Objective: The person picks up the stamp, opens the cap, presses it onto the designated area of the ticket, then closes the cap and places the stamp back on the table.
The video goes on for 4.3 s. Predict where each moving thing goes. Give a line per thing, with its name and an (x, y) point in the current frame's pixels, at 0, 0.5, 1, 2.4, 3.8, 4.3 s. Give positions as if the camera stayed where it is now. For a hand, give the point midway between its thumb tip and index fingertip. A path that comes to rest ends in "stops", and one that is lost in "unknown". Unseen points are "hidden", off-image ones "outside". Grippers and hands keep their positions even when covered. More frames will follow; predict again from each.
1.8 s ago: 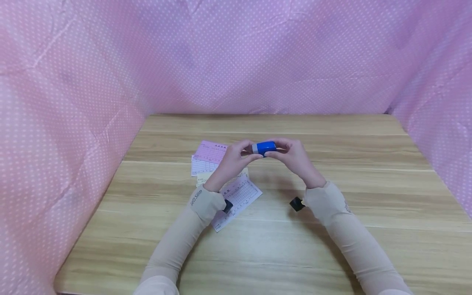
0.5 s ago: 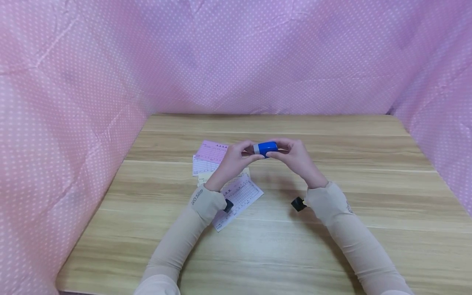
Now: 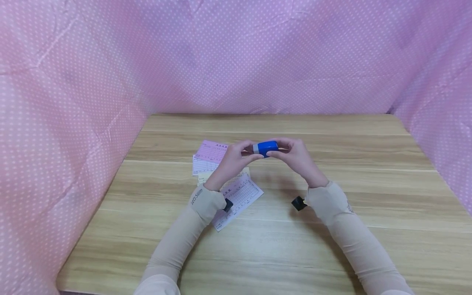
gray stamp cap: (255, 148) (254, 148) (251, 145) (242, 143) (223, 136) (219, 134)
left hand: (260, 153) (258, 152) (256, 149) (246, 144) (225, 136) (220, 135)

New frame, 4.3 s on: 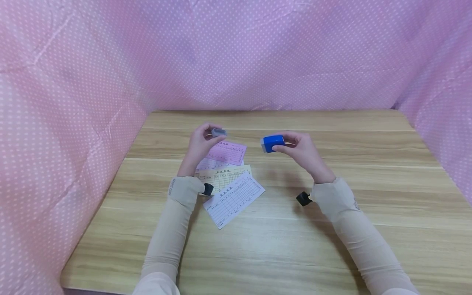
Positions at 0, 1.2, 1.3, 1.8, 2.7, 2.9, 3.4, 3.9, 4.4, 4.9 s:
gray stamp cap: (219, 132) (204, 133) (202, 133) (199, 134) (191, 136) (191, 137) (191, 140) (189, 142) stops
left hand: (220, 132) (205, 131) (204, 131) (200, 132) (192, 135) (192, 136) (192, 139) (190, 141) (189, 144) (189, 146)

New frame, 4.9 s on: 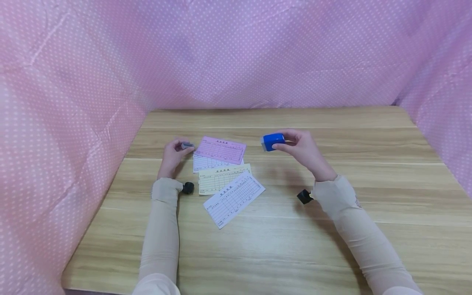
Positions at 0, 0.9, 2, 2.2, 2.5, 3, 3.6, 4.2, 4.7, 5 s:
left hand: (188, 146) (187, 147) (186, 148) (186, 148) (186, 147) (188, 143) (199, 143) stops

